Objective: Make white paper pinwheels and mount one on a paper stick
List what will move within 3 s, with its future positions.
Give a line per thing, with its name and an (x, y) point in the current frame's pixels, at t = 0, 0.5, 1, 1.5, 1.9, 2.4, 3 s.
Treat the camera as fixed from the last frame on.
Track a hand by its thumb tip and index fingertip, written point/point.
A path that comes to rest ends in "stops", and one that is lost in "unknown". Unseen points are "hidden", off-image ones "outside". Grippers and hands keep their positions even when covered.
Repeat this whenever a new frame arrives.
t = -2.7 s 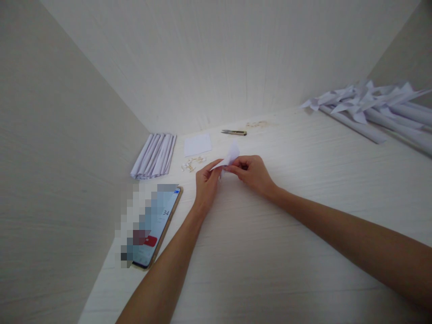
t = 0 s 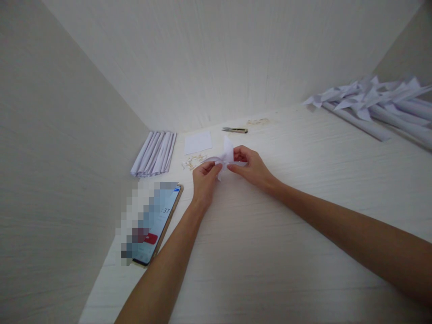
left hand: (222, 164)/(223, 166) (227, 167)/(228, 165) (227, 167)/(227, 164) (227, 167)/(227, 165) (227, 167)/(226, 162) (224, 167)/(221, 156) (230, 166)/(218, 157)
right hand: (228, 166)/(231, 159) (228, 167)/(228, 165) (228, 166)/(228, 165) (228, 167)/(228, 166) (227, 167)/(228, 164) (223, 168)/(227, 168) (228, 163)/(231, 157)

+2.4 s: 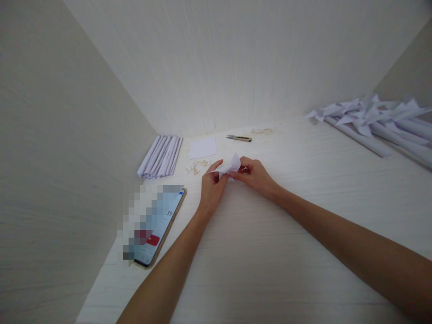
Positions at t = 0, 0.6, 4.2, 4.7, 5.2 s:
white paper pinwheel head: (229, 167) (237, 164) (239, 159) stops
right hand: (228, 174)/(231, 174) (233, 170)/(236, 165) (235, 167)/(235, 163) (234, 164)/(234, 160) (235, 163)/(236, 161)

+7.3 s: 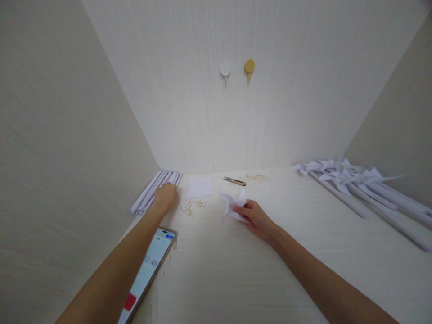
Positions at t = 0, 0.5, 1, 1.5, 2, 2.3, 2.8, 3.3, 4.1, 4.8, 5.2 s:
white paper pinwheel head: (233, 205) (238, 199) (246, 200) (245, 200) (245, 199) (246, 199) (244, 199) (242, 199) (242, 198) (240, 199) (238, 198)
rolled white paper stick: (173, 190) (179, 185) (224, 227) (219, 242) (220, 246) (222, 248) (221, 250) (221, 250) (221, 251) (222, 252) (227, 254)
left hand: (174, 191)/(173, 191) (182, 185)/(184, 188) (232, 219)/(231, 209) (230, 218)/(230, 208) (232, 217)/(235, 213) (230, 216)/(237, 215) (231, 218)/(240, 218) (232, 218)/(241, 221) (233, 220)/(242, 223) (234, 221)/(243, 225) (238, 222)/(243, 226)
right hand: (232, 209)/(230, 207) (236, 203)/(238, 200) (242, 201)/(242, 199) (242, 201)/(243, 200) (242, 200)/(243, 199) (243, 199)/(246, 198) (242, 199)/(243, 200) (240, 201)/(241, 200) (239, 199)/(239, 201) (239, 200)/(241, 204) (241, 199)/(239, 200)

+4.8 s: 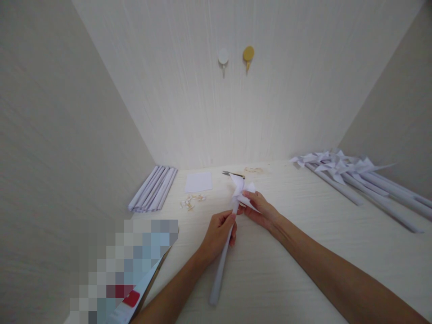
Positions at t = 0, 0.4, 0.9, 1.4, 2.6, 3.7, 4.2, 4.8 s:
white paper pinwheel head: (242, 192) (239, 190) (230, 187) (228, 186) (208, 187) (214, 181) (214, 180) (217, 179)
rolled white paper stick: (225, 245) (231, 246) (230, 243) (230, 242) (233, 228) (235, 223) stops
left hand: (236, 213)/(245, 217) (240, 214)/(245, 218) (234, 210)/(236, 216) (233, 209)/(236, 214) (225, 204)/(221, 213) (227, 207)/(228, 200) (228, 207)/(230, 202) (229, 208)/(231, 203)
right hand: (240, 192)/(243, 196) (243, 191)/(240, 193) (244, 185)/(238, 187) (240, 193)/(237, 188) (224, 220)/(235, 220) (225, 218)/(239, 220) stops

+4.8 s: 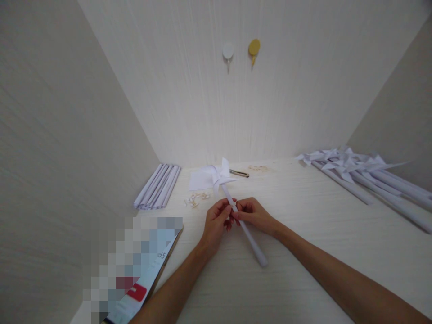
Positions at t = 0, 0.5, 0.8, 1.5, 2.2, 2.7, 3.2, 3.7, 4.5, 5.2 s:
white paper pinwheel head: (221, 176) (219, 178) (220, 176) (218, 178) (203, 169) stops
rolled white paper stick: (241, 221) (242, 221) (242, 220) (241, 220) (227, 208) stops
left hand: (234, 206)/(236, 201) (235, 206)/(236, 204) (234, 204)/(236, 201) (235, 205)/(235, 205) (229, 203)/(228, 209) stops

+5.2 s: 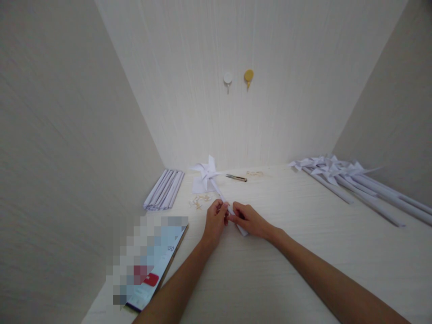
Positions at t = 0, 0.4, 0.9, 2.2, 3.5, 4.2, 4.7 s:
white paper pinwheel head: (207, 173) (205, 173) (201, 175) (214, 173) (305, 171) (326, 173) (326, 173)
rolled white paper stick: (227, 206) (226, 205) (220, 204) (230, 207) (338, 200) (356, 200) (354, 199)
right hand: (227, 217)/(239, 218) (227, 217)/(238, 219) (229, 218)/(238, 219) (233, 220)/(238, 223) (335, 202)/(329, 197) (361, 203)/(356, 204) (357, 202)/(353, 201)

